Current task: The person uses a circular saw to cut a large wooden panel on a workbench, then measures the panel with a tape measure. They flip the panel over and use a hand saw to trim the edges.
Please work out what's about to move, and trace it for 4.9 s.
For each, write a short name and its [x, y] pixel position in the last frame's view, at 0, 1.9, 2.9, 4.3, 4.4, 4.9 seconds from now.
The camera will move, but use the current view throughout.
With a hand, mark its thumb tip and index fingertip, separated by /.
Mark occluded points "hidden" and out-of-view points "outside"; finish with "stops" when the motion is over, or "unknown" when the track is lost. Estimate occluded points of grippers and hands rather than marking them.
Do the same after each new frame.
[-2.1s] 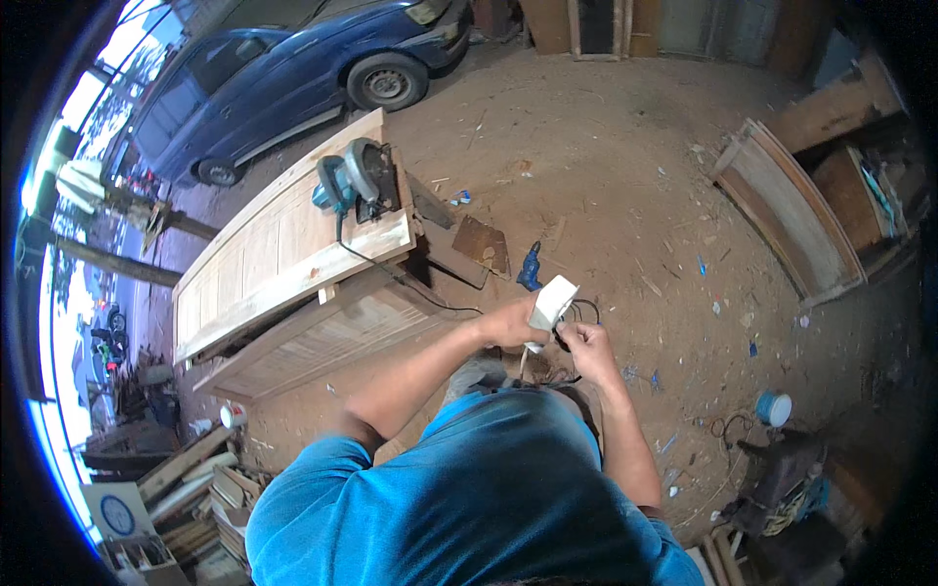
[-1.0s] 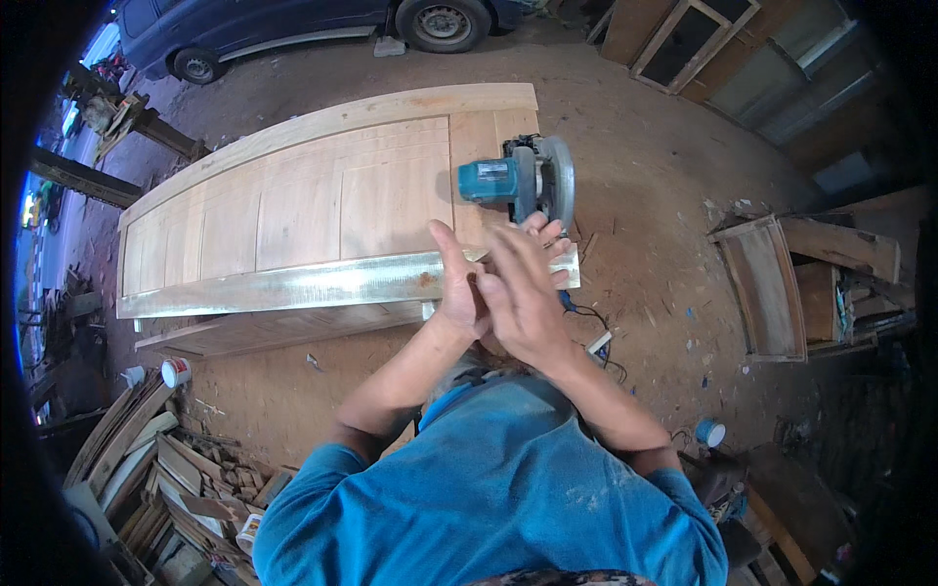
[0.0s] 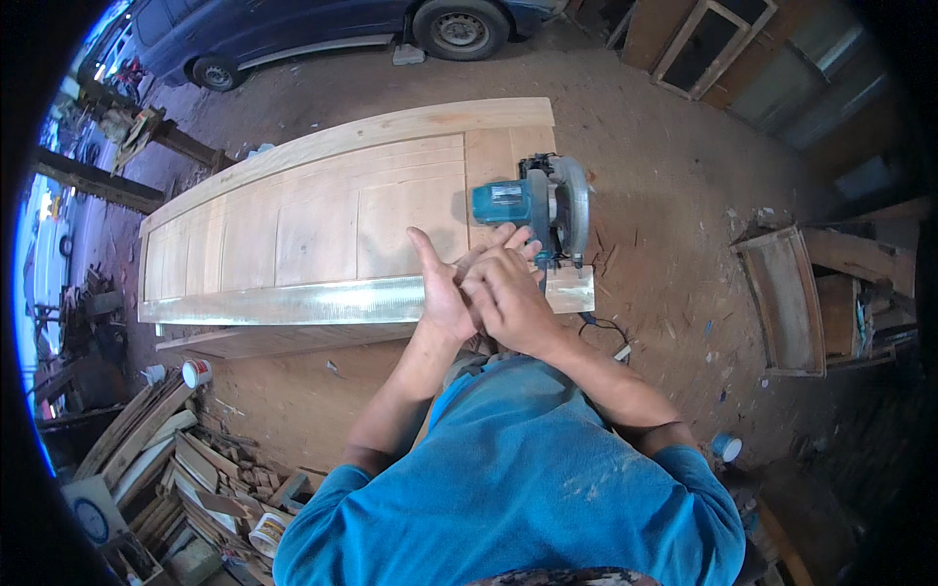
teal and silver circular saw: [536, 205] [537, 198] [538, 152] [540, 143] stops
left hand: [405, 240]/[515, 229] [466, 124]/[473, 107] [466, 134]/[466, 113] [492, 131]/[493, 104] [491, 130]/[491, 105] [459, 117]/[452, 108]
right hand: [470, 282]/[482, 286] [522, 210]/[539, 207] [496, 154]/[511, 158] [495, 133]/[511, 131] [496, 132]/[512, 131] [503, 126]/[520, 124]

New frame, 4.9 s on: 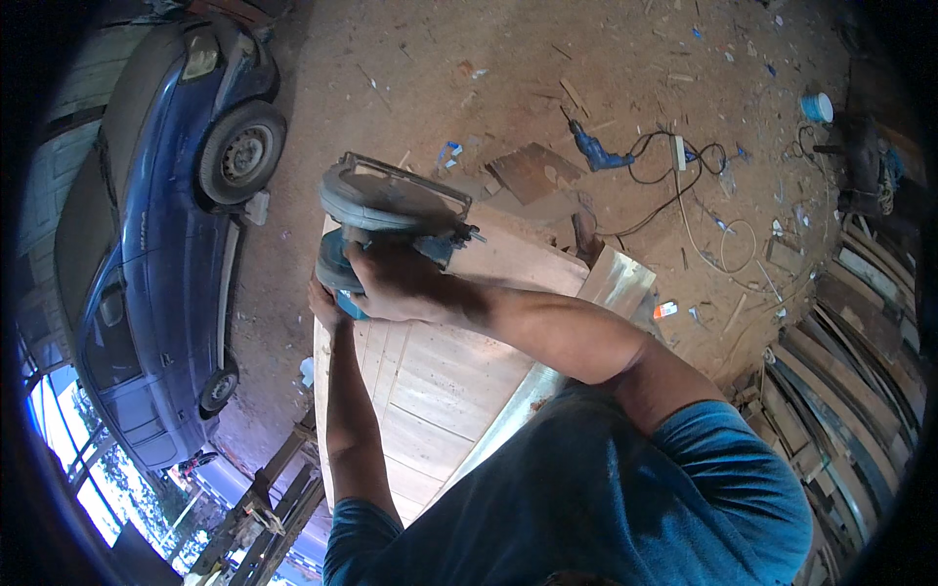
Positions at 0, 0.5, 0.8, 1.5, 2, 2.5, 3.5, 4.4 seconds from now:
teal and silver circular saw: [390, 224] [379, 221] [373, 217] [354, 208] [344, 208] [333, 200] [739, 275] [817, 115]
left hand: [334, 272]/[321, 267] [340, 274]/[326, 277] [346, 276]/[323, 272] [353, 279]/[318, 269] [358, 281]/[323, 286] [388, 289]/[353, 297] [388, 276]/[354, 286] [593, 290]/[557, 294]
right hand: [360, 293]/[361, 257] [352, 289]/[353, 259] [344, 280]/[347, 254] [327, 274]/[330, 248] [313, 271]/[321, 243] [302, 264]/[311, 238] [756, 326]/[768, 267] [831, 110]/[822, 100]

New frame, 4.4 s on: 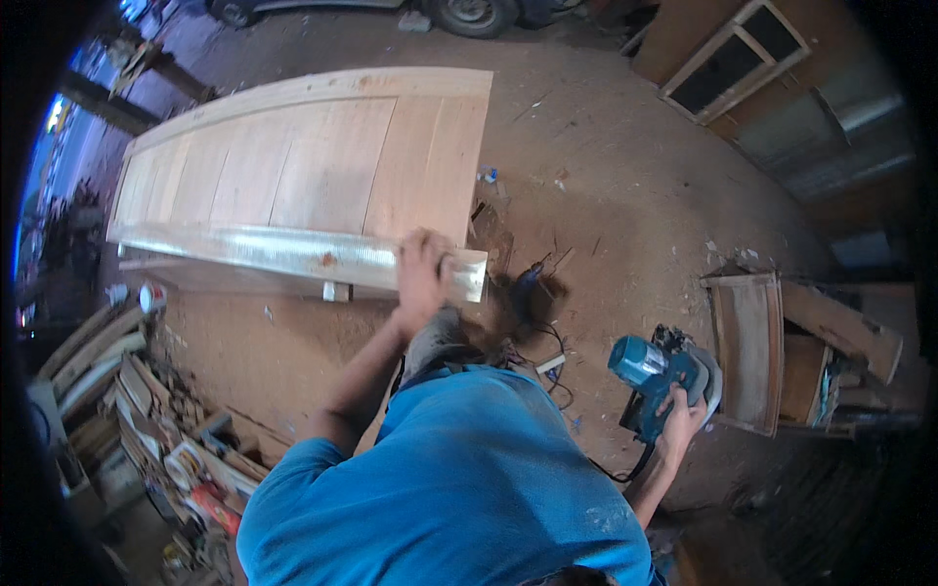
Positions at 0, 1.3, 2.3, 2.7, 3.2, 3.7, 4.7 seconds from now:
teal and silver circular saw: [667, 378] [517, 151] [505, 207] [509, 207] [511, 213] [508, 221] [506, 241]
left hand: [451, 265]/[439, 239] [421, 306]/[433, 269] [507, 250]/[493, 277] [518, 261]/[500, 286] [517, 274]/[500, 290] [513, 279]/[498, 293] [514, 299]/[497, 312]
right hand: [679, 385]/[680, 378] [551, 138]/[536, 136] [554, 177]/[528, 186] [561, 177]/[531, 189] [562, 183]/[531, 195] [561, 190]/[529, 205] [556, 213]/[527, 226]

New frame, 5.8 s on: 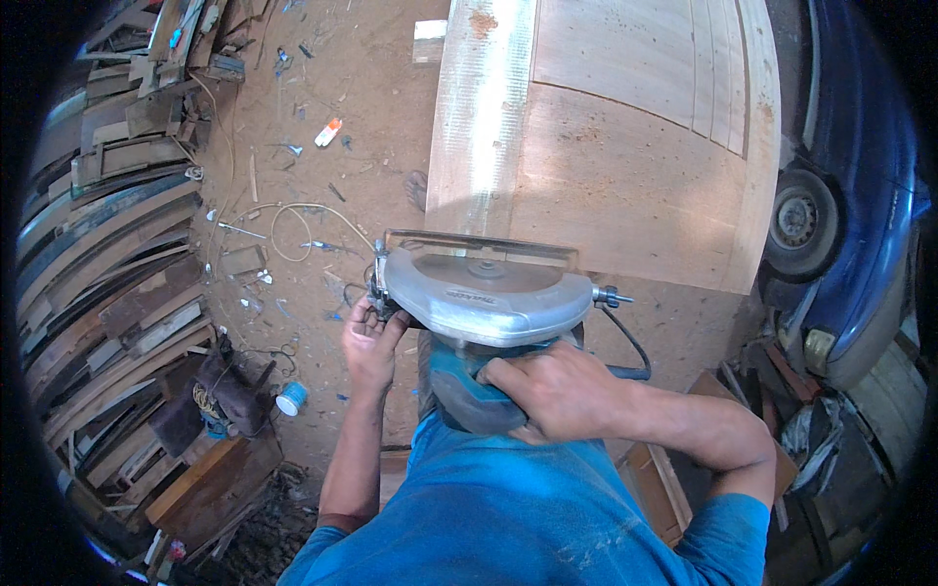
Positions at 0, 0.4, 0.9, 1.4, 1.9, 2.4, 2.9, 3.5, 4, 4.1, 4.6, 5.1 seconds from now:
teal and silver circular saw: [484, 318] [462, 314] [373, 331] [302, 374] [157, 153] outside hidden hidden hidden hidden hidden hidden
left hand: [402, 316]/[385, 291] [385, 311]/[369, 288] [302, 332]/[294, 315] [245, 366]/[227, 344] [206, 321]/[210, 329] [144, 193]/[149, 197] [189, 59]/[189, 66] unknown
right hand: [509, 426]/[493, 374] [482, 416]/[467, 373] [418, 446]/[403, 406] [328, 486]/[328, 444] [151, 186]/[174, 152] outside unknown

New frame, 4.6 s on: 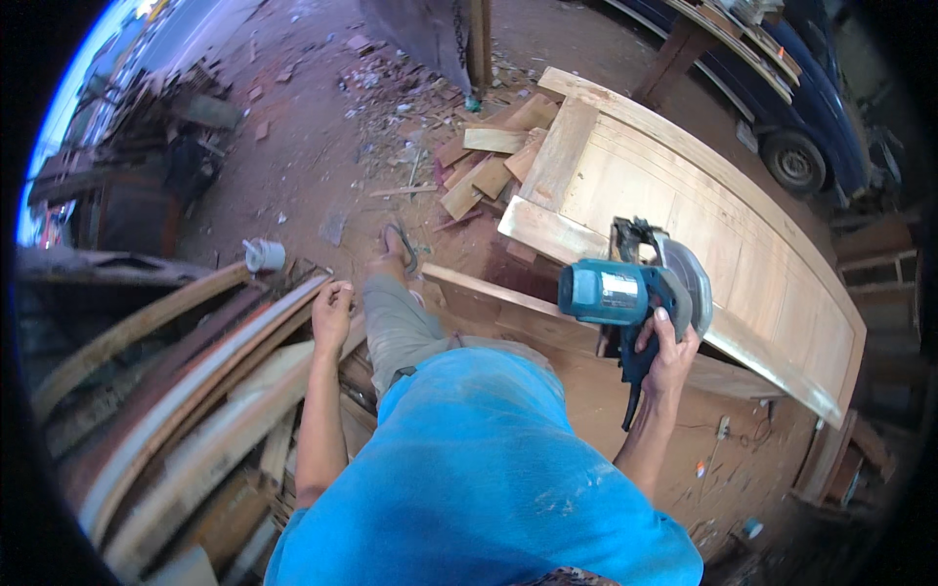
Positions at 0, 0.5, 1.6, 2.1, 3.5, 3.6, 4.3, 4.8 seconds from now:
teal and silver circular saw: [639, 293] [509, 185] [516, 85] outside [528, 106] [528, 107] [539, 114] [535, 112]
left hand: [350, 288]/[351, 288] [304, 192]/[307, 196] [400, 87]/[397, 92] [452, 68]/[454, 69] [529, 101]/[536, 92] [530, 103]/[537, 94] [538, 98]/[552, 89] [539, 94]/[553, 86]
right hand: [663, 312]/[657, 307] [532, 183]/[532, 192] [482, 67]/[503, 79] outside [507, 88]/[523, 97] stops

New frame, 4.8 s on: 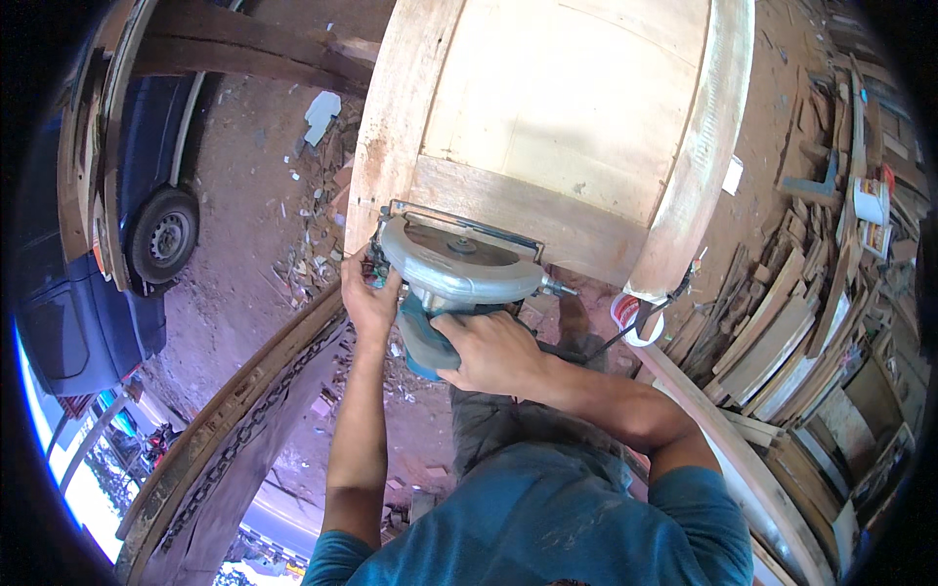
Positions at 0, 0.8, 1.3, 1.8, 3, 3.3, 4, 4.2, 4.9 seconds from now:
teal and silver circular saw: [451, 284] [505, 358] [516, 364] [530, 360] [446, 278] [439, 276] [437, 278] [434, 276] [420, 271]
left hand: [397, 269]/[370, 247] [462, 342]/[435, 318] [490, 335]/[455, 310] [500, 333]/[468, 307] [394, 267]/[366, 249] [390, 267]/[363, 248] [384, 265]/[359, 247] [381, 266]/[358, 248] [371, 262]/[343, 245]
right hand: [446, 373]/[442, 326] [525, 438]/[524, 393] [532, 426]/[549, 402] [549, 419]/[560, 394] [437, 371]/[438, 327] [432, 370]/[437, 326] [422, 369]/[428, 323] [419, 369]/[424, 323] [405, 362]/[411, 317]

